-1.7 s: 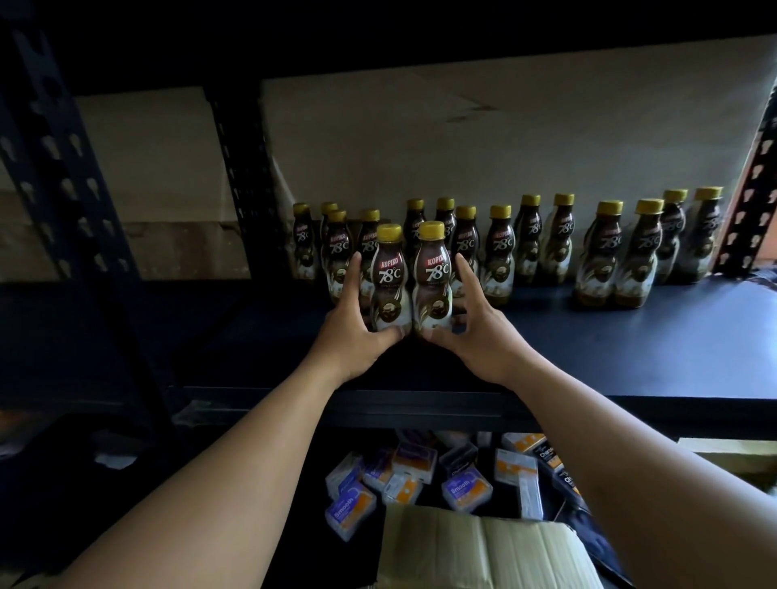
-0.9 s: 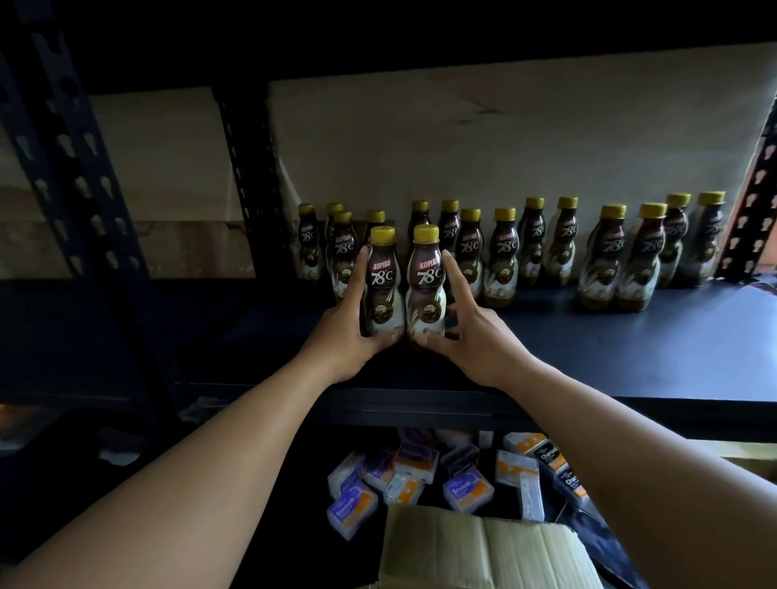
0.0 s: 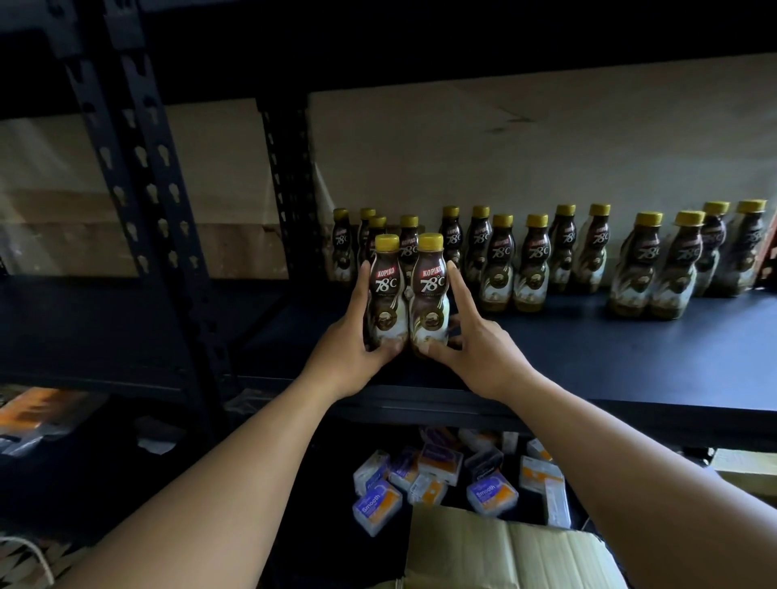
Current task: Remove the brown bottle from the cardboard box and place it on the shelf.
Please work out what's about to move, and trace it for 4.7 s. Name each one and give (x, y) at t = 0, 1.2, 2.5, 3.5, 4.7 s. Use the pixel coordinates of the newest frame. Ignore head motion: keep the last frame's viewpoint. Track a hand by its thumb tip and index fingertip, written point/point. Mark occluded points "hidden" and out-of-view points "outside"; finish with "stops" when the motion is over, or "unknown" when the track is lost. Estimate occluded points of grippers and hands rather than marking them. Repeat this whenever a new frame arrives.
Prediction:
left hand: (405, 341)/(362, 260) (401, 343)/(361, 262) (387, 376)/(333, 309) outside outside
right hand: (420, 342)/(457, 257) (422, 347)/(451, 259) (427, 363)/(464, 288) outside outside

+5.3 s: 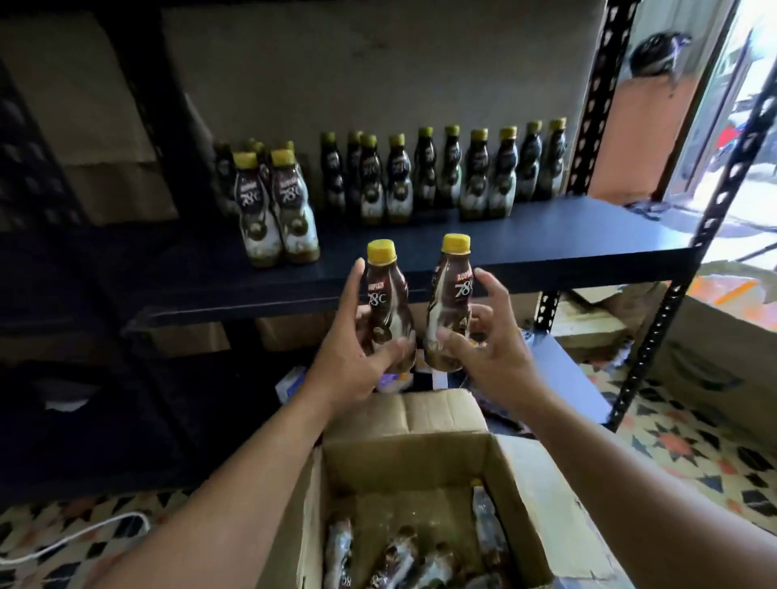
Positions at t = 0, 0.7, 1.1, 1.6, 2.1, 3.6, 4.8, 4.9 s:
brown coffee bottle with yellow cap: (386, 306) (376, 207) (372, 199) stops
brown coffee bottle with yellow cap: (450, 304) (422, 204) (410, 197) stops
left hand: (405, 342)/(364, 259) (393, 229)/(364, 167) (388, 224)/(358, 166) (389, 230)/(354, 180) (390, 231)/(351, 179) (384, 239)/(356, 175) stops
right hand: (441, 337)/(469, 275) (412, 228)/(431, 171) (401, 224)/(422, 165) (402, 231)/(424, 169) (403, 230)/(430, 169) (406, 235)/(428, 160) stops

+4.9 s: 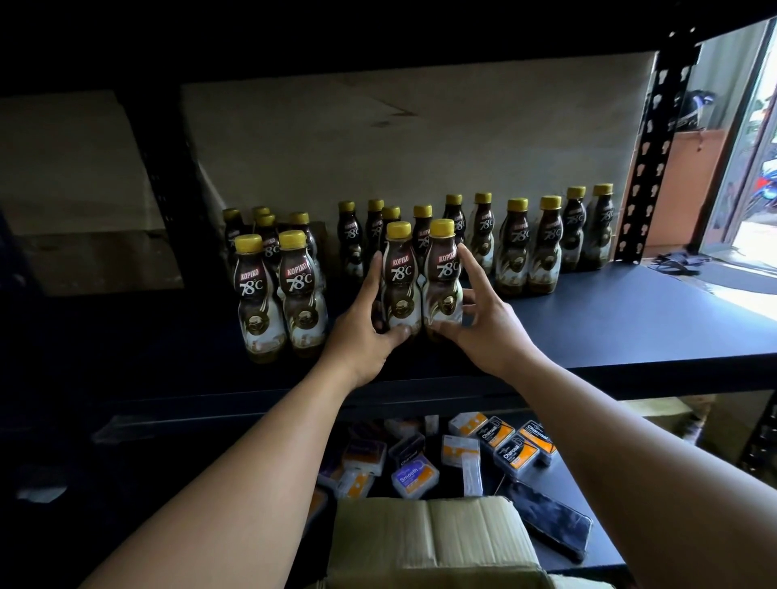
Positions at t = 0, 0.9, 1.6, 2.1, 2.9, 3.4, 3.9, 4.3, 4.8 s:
brown coffee bottle with yellow cap: hidden hidden outside outside outside outside outside outside (502, 495)
brown coffee bottle with yellow cap: hidden hidden outside outside outside outside outside outside (596, 504)
left hand: (408, 326)/(374, 253) (413, 329)/(361, 249) (419, 514)/(416, 481) outside outside outside outside/(374, 584) (426, 559)/(402, 519) (495, 408)/(471, 339)
right hand: (435, 323)/(462, 240) (432, 320)/(467, 244) (463, 485)/(468, 450) outside outside outside outside outside/(510, 501) (536, 451)/(568, 349)

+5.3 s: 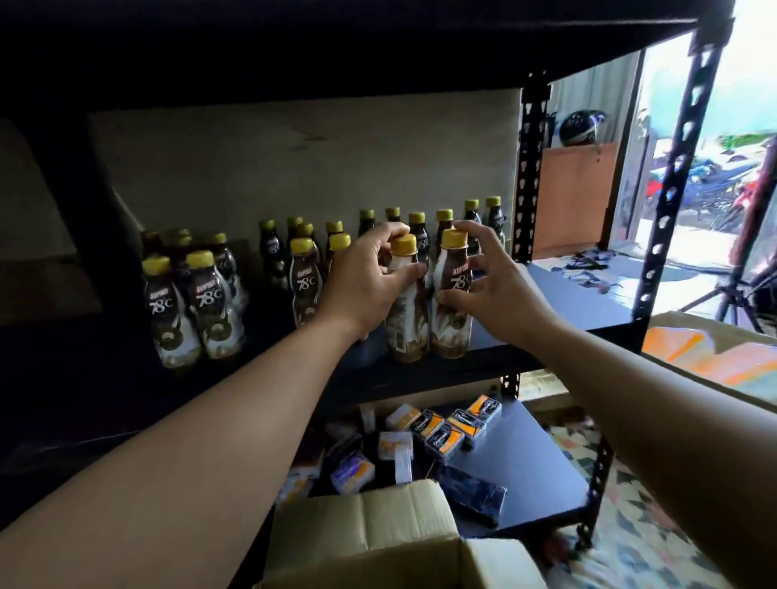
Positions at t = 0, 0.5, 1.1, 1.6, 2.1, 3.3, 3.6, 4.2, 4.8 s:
brown coffee bottle with yellow cap: (407, 300) (417, 282) (415, 281) (414, 280) (414, 279) (499, 255) (507, 247) stops
brown coffee bottle with yellow cap: (452, 295) (453, 279) (452, 276) (451, 275) (451, 274) (531, 253) (537, 245) stops
left hand: (426, 263)/(410, 228) (435, 267)/(405, 216) (431, 315)/(392, 242) (433, 319)/(390, 248) (430, 314)/(396, 244) (514, 283)/(494, 224) (520, 276)/(501, 222) stops
right hand: (440, 296)/(453, 223) (442, 285)/(470, 220) (445, 313)/(473, 242) (446, 310)/(471, 244) (446, 309)/(471, 242) (529, 279)/(547, 225) (536, 270)/(552, 220) stops

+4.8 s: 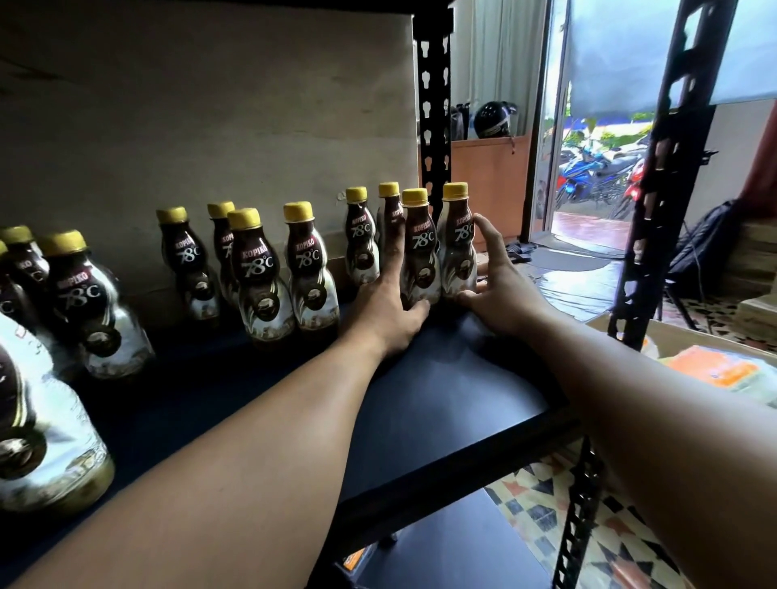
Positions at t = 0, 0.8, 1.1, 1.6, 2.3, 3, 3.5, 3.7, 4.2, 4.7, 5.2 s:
left hand: (427, 301)/(398, 220) (426, 299)/(398, 222) (425, 299)/(398, 222) (426, 299)/(399, 222) (424, 344)/(394, 285) outside outside outside outside outside outside
right hand: (455, 294)/(475, 213) (461, 292)/(476, 212) (459, 292)/(475, 212) (457, 293)/(475, 212) (467, 319)/(478, 282) outside outside outside outside outside outside

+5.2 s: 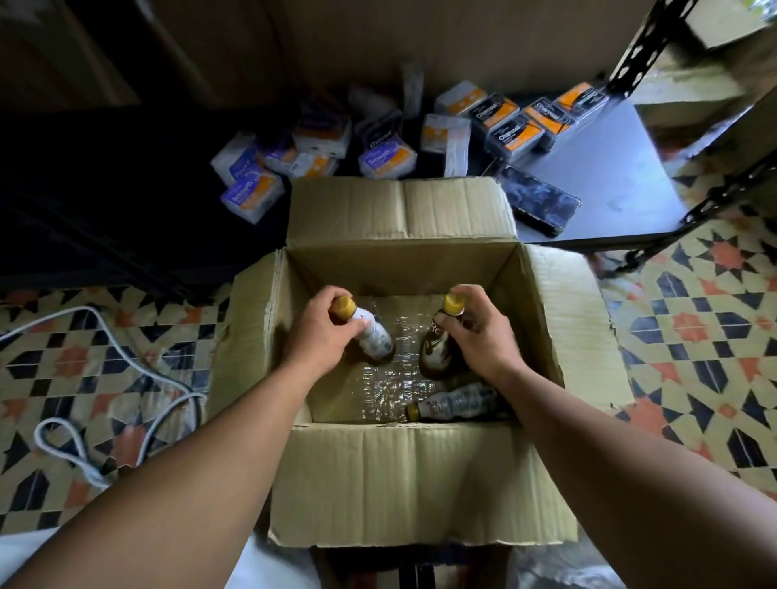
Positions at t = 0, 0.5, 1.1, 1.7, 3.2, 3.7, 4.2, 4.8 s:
brown coffee bottle with yellow cap: (365, 329) (363, 296) hidden hidden hidden hidden hidden hidden
brown coffee bottle with yellow cap: (442, 335) (454, 291) hidden hidden outside outside outside outside
left hand: (367, 324)/(354, 302) (373, 255)/(358, 228) unknown
right hand: (437, 316)/(449, 294) (470, 259)/(472, 230) unknown

